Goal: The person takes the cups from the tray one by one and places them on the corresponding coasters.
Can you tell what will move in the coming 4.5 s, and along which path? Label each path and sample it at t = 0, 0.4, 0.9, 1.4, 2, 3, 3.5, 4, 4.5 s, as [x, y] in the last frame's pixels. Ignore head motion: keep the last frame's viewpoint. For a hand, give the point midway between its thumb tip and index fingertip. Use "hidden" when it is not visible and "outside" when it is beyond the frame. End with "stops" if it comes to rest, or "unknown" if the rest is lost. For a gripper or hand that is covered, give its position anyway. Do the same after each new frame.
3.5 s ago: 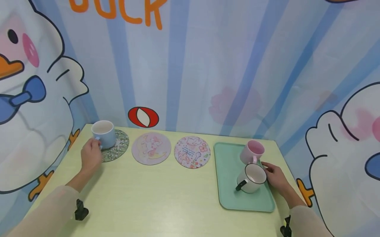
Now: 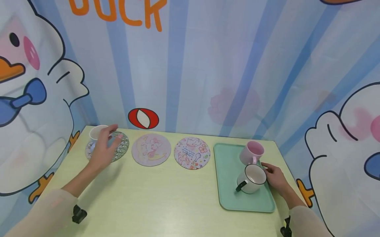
left hand: [125, 129] [135, 130] [149, 133] [164, 137] [180, 144] [202, 157] [211, 158] [220, 159] [227, 163]

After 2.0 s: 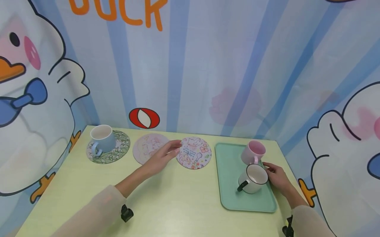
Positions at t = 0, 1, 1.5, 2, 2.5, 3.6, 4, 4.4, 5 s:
left hand: [181, 144] [203, 157] [212, 158] [221, 159] [228, 163] [237, 175] [240, 179] [243, 181] [244, 184]

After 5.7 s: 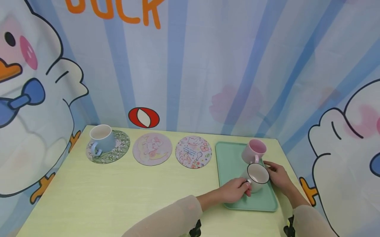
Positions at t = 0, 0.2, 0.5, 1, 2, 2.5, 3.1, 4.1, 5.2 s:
white mug with black rim and handle: [256, 178] [256, 178] [255, 179] [257, 179] [250, 172] [242, 167] [231, 161] [222, 154] [208, 143]
left hand: [245, 182] [245, 182] [244, 181] [244, 179] [236, 173] [230, 168] [220, 162] [211, 157] [199, 148]

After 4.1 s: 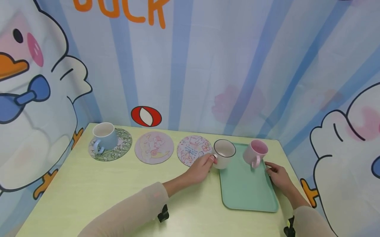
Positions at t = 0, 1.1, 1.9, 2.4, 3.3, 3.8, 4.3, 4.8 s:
white mug with black rim and handle: [223, 154] [210, 143] [201, 137] [192, 136] [172, 133] [163, 131] [156, 133] [152, 136]
left hand: [213, 157] [201, 147] [193, 143] [185, 141] [168, 139] [160, 137] [154, 138] [151, 142]

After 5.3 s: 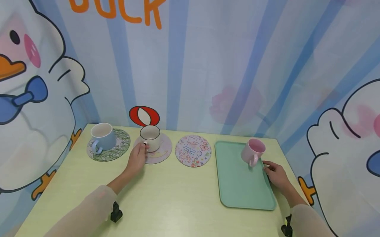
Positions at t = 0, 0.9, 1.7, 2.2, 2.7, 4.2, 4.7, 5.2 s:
left hand: [149, 144] [150, 144] [143, 137] [140, 129] [145, 126] [169, 122] [175, 122] [181, 124]

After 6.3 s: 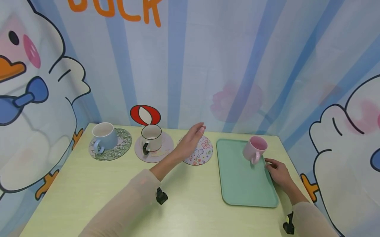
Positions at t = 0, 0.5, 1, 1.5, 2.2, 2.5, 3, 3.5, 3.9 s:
left hand: [201, 125] [211, 131] [218, 134] [224, 139] [226, 143] [227, 144] [231, 146] [236, 150] [242, 152]

